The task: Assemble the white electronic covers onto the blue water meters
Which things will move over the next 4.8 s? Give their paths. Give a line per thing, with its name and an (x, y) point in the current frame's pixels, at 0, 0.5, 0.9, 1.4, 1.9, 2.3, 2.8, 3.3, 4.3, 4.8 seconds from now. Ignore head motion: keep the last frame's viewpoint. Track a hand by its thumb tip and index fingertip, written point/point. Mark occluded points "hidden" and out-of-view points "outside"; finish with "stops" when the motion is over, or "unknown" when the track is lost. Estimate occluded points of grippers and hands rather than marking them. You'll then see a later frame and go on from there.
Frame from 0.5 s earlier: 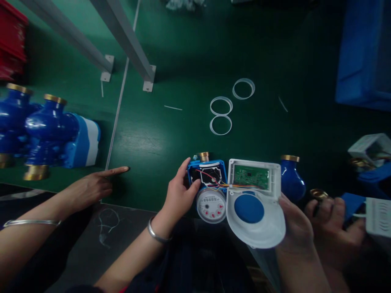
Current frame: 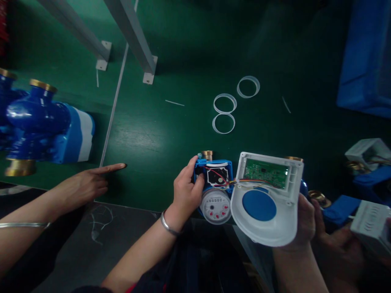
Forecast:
white electronic cover with blue lid: (266, 196) (260, 194) (253, 191) (243, 192) (236, 190) (237, 190) (232, 191) (235, 189) (236, 188) (238, 186)
left hand: (200, 174)/(197, 156) (220, 188)/(209, 157) (223, 173)/(223, 167) (214, 167)/(215, 166) (210, 163)/(213, 165) (221, 184)/(219, 159) (215, 176)/(216, 165) (218, 182)/(217, 165) (222, 170)/(216, 169) (223, 171)/(218, 165)

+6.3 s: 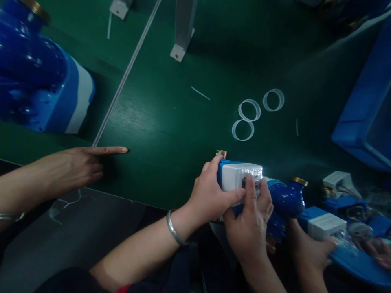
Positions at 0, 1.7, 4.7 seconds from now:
blue water meter: (229, 187) (222, 200) (151, 259)
white electronic cover with blue lid: (243, 184) (216, 192) (166, 190)
left hand: (245, 189)/(222, 154) (226, 185)/(224, 170) (170, 153)/(176, 150)
right hand: (228, 197)/(249, 173) (241, 174)/(235, 163) (201, 232)/(183, 205)

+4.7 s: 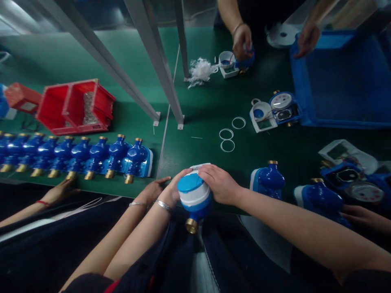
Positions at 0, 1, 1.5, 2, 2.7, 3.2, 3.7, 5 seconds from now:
blue water meter: (195, 208) (150, 150) (161, 153) (175, 153) stops
white electronic cover with blue lid: (194, 186) (169, 154) (169, 162) (169, 162) (169, 162) hidden hidden hidden
blue water meter with white cover: (268, 181) (268, 181) (268, 181) (268, 183) (196, 165) (174, 160) (143, 159) (143, 159)
blue water meter with white cover: (319, 200) (319, 200) (319, 200) (300, 190) (219, 168) (190, 166) (162, 163) (162, 163)
blue water meter: (354, 182) (354, 182) (354, 182) (354, 182) (354, 182) (354, 182) (300, 176) (246, 188)
white electronic cover with blue lid: (343, 154) (343, 154) (343, 154) (343, 154) (343, 154) (343, 154) (328, 176) (253, 164)
translucent white plastic ring: (227, 146) (227, 146) (227, 146) (227, 146) (227, 146) (227, 146) (227, 146) (226, 179)
left hand: (190, 167)/(193, 167) (153, 160)/(151, 158) (161, 164)/(153, 159) (271, 219)/(285, 205) (205, 194)/(202, 182) (186, 176)/(181, 172) (242, 179)/(242, 175) (229, 190)/(233, 187)
right hand: (207, 186)/(197, 176) (161, 162)/(165, 159) (178, 165)/(182, 158) (307, 195)/(294, 188) (227, 180)/(224, 170) unknown

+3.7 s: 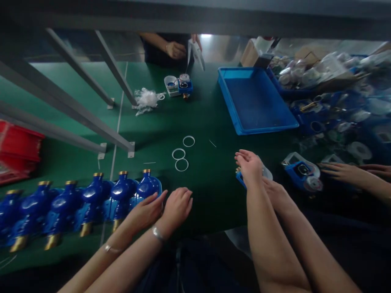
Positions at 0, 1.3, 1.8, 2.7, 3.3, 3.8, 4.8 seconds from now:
blue water meter: (243, 177) (204, 201) (172, 199) stops
white electronic cover with blue lid: (264, 172) (206, 177) (180, 178) (180, 178) (184, 178) (192, 189) (197, 182)
translucent white plastic ring: (181, 164) (174, 202) (174, 209) stops
left hand: (189, 197)/(190, 192) (177, 214)/(180, 209) (176, 221)/(181, 217) (167, 205)/(171, 204) (161, 201)/(158, 198) (160, 200)/(157, 195) unknown
right hand: (238, 157)/(238, 150) (206, 186)/(204, 183) (186, 191)/(185, 187) (177, 198)/(178, 202) (191, 176)/(190, 170) (195, 182)/(191, 177) (204, 175)/(199, 170)

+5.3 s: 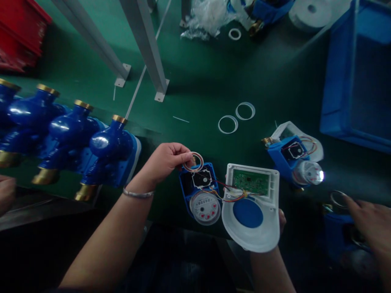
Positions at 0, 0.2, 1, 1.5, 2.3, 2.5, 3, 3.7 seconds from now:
white electronic cover with blue lid: (251, 189) (250, 192) (248, 201) (250, 199) (254, 193) (253, 200) (253, 198) (254, 206)
small white tape roll: (194, 162) (200, 166) (202, 167) (203, 167) (219, 180) (219, 180) (196, 177) (166, 172)
left hand: (193, 157)/(192, 161) (199, 164)/(198, 167) (202, 169)/(202, 170) (200, 169)/(200, 167) (234, 206)/(227, 200) (230, 200)/(223, 189) (251, 279)/(252, 287) (169, 171)/(164, 172)

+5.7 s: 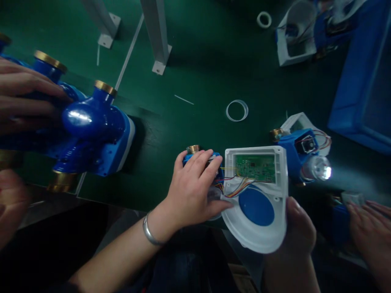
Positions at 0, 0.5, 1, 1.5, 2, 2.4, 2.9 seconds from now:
blue water meter: (205, 179) (204, 185) (201, 185) (200, 185) (191, 183) (183, 183) (180, 178)
white electronic cover with blue lid: hidden (246, 188) (232, 189) (228, 187) (224, 184) (217, 182) (212, 178)
translucent white plastic ring: hidden (207, 202) (204, 200) (204, 200) (195, 196) (187, 193) hidden
left hand: (237, 207)/(222, 159) (212, 164)/(215, 161) (202, 162)/(205, 163) (214, 173)/(207, 152) (206, 171)/(207, 156) (196, 167)/(199, 166) (186, 165)/(185, 160)

